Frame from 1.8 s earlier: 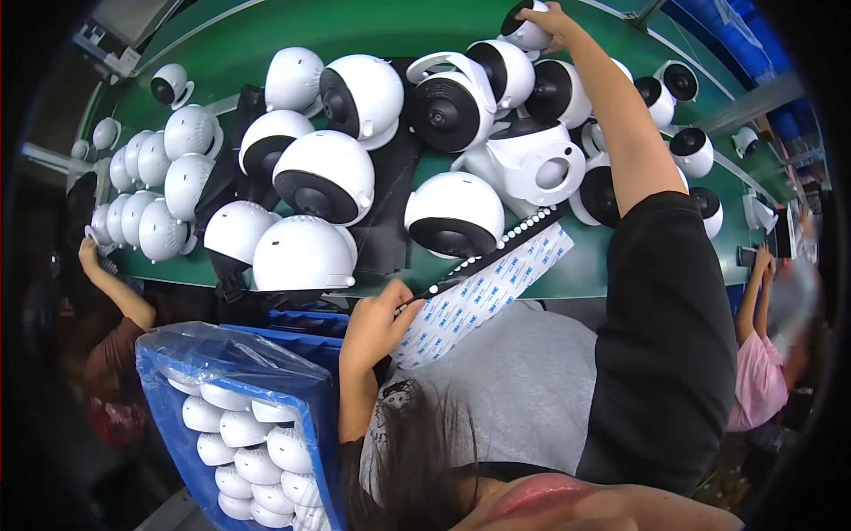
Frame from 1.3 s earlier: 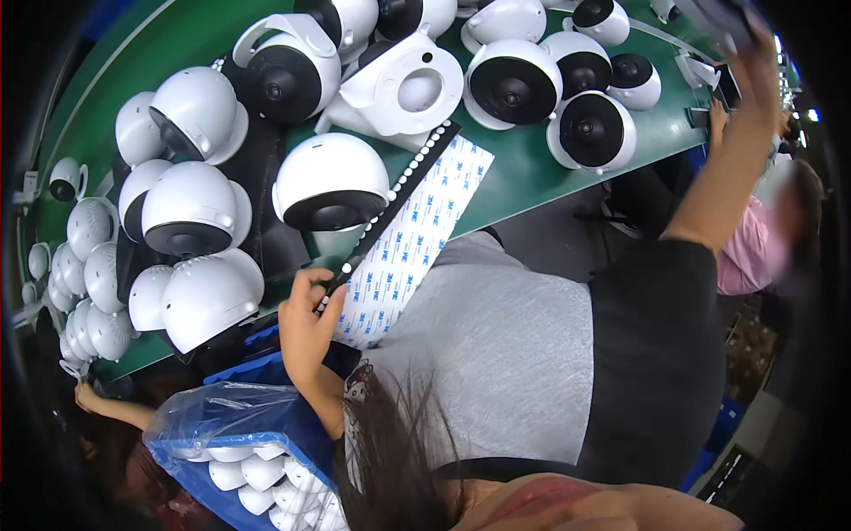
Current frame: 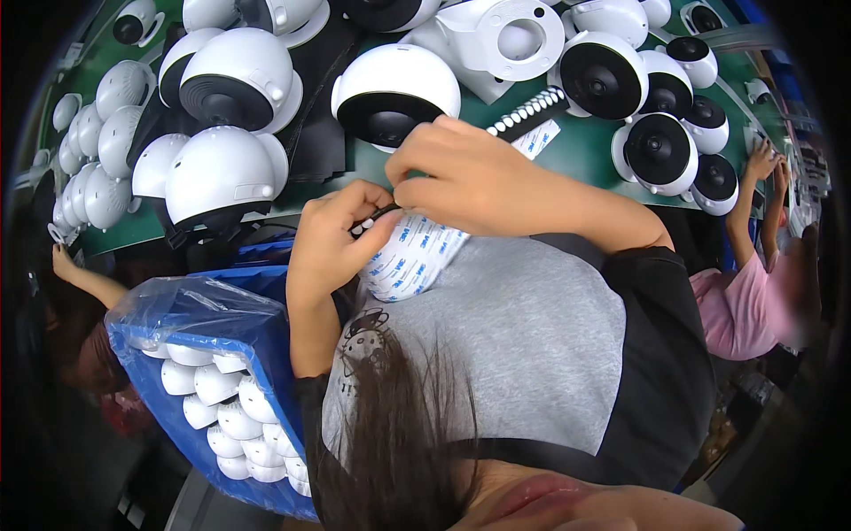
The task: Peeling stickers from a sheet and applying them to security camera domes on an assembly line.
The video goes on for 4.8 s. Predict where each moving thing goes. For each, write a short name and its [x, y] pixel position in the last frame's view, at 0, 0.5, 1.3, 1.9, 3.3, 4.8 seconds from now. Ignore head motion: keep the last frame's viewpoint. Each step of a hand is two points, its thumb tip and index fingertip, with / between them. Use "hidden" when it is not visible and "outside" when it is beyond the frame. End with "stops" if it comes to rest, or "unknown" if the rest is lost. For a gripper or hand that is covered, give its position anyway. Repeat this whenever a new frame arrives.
sticker sheet with black dots and 3M backing: [436, 228] [441, 200] [428, 200] [410, 249] [436, 190] [426, 197]
left hand: [393, 216]/[381, 202] [378, 213]/[364, 204] [382, 213]/[366, 203] [376, 228]/[366, 202] [358, 223]/[353, 210] [359, 222]/[343, 209]
right hand: [431, 201]/[418, 188] [513, 26]/[512, 18] [509, 1]/outside [390, 224]/[376, 209] [555, 68]/[557, 58] [533, 70]/[534, 66]

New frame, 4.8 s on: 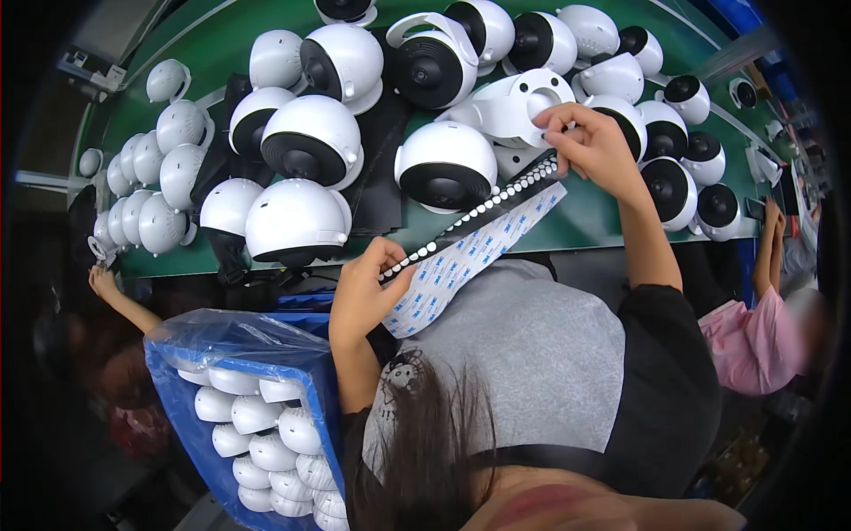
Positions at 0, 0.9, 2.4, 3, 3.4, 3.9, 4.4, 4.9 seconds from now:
sticker sheet with black dots and 3M backing: [468, 250] [468, 250] [461, 252] [429, 261] [424, 262] [425, 261] [404, 272] [421, 268]
white dome security camera: [525, 109] [525, 109] [163, 54] [223, 16] [174, 45] [174, 45] [174, 45] hidden
white dome security camera: [166, 81] [166, 81] [166, 81] [166, 81] [166, 81] [166, 81] [261, 18] outside
left hand: [411, 271]/[398, 259] [411, 271]/[397, 259] [417, 256]/[410, 245] [401, 262]/[402, 255] [398, 258]/[399, 254] [394, 259]/[398, 254] [387, 261]/[387, 251] [392, 265]/[392, 260]
right hand: [550, 137]/[551, 134] [542, 145]/[547, 141] outside [338, 15]/[358, 4] [357, 32]/[377, 6] [310, 16]/[309, 18] [325, 25]/[319, 23] outside

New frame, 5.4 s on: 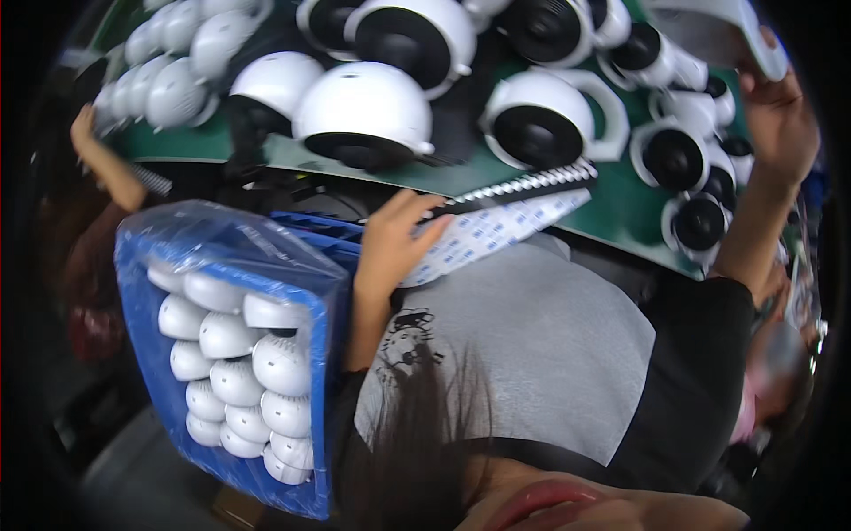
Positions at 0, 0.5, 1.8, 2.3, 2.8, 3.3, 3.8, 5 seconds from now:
sticker sheet with black dots and 3M backing: [489, 226] [513, 232] [510, 236] [505, 236] [502, 241] [506, 240] [520, 221] hidden
white dome security camera: [711, 32] [621, 110] stops
left hand: [447, 223]/[439, 203] [465, 235]/[454, 214] [498, 218]/[479, 211] [486, 217]/[473, 207] [487, 219]/[473, 200] [484, 217]/[475, 203] [466, 209]/[457, 199] unknown

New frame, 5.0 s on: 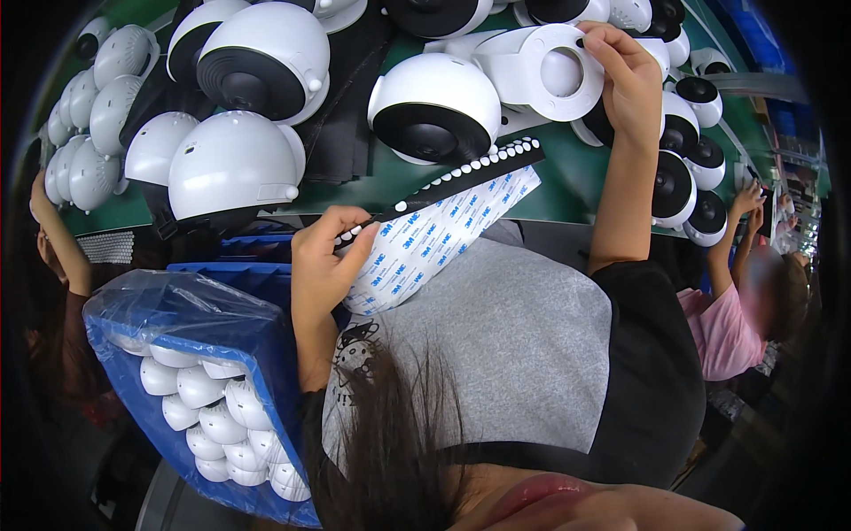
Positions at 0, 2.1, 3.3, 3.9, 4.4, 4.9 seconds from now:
right hand: [590, 42]/[582, 36] [575, 133]/[581, 126] [598, 108]/[591, 101] stops

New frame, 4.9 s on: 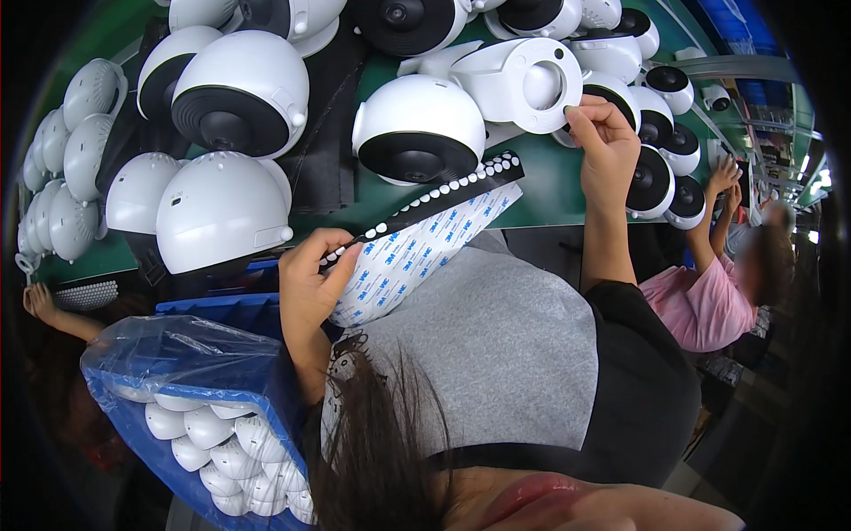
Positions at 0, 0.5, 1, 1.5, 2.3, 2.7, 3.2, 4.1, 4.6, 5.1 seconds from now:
sticker sheet with black dots and 3M backing: [419, 242] [419, 245] [421, 248] [397, 281] [414, 256] [425, 243] [423, 243] [422, 243] [407, 284] [403, 276]
left hand: [352, 248]/[345, 242] [359, 250]/[350, 242] [369, 254]/[359, 245] [378, 255]/[367, 242] [371, 257]/[362, 244] [359, 263]/[352, 253] [358, 259]/[351, 250] [361, 255]/[350, 242] [371, 265]/[354, 255] [365, 265]/[351, 255]
right hand: [571, 113]/[571, 107] [572, 107]/[590, 99] [566, 114]/[594, 88] [398, 252]/[390, 243] [550, 52]/[553, 51] [538, 60]/[539, 63] [531, 62]/[532, 63] [524, 53]/[528, 39] [387, 259]/[369, 249] [435, 235]/[430, 221]

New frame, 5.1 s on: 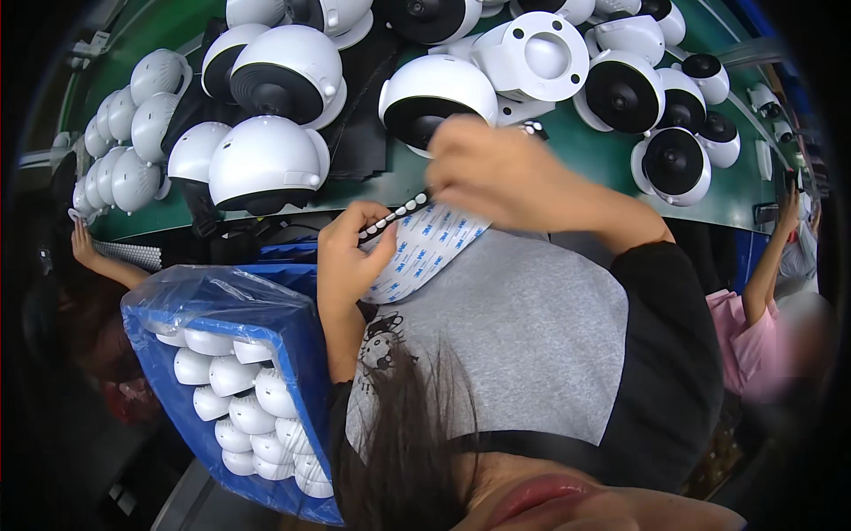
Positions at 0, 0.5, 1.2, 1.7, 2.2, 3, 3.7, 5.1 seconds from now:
sticker sheet with black dots and 3M backing: [428, 242] [451, 214] [449, 213] [448, 215] [456, 205] [452, 205] [448, 208] [442, 209]
white dome security camera: [532, 57] [532, 57] [532, 57] [532, 57] [521, 71] outside outside hidden
white dome security camera: [431, 17] [431, 17] [431, 17] [431, 17] [431, 17] [431, 17] [431, 17] outside
left hand: [393, 228]/[381, 217] [387, 227]/[378, 218] [386, 228]/[378, 219] [387, 228]/[378, 218] [391, 212]/[384, 203] [404, 207]/[395, 194] [402, 209]/[394, 200] [405, 196]/[396, 185]
right hand: [450, 194]/[444, 178] [551, 93]/[549, 87] [551, 91]/[551, 87] [551, 99]/[558, 86] [532, 59]/[540, 29] [609, 59]/[574, 41] outside outside

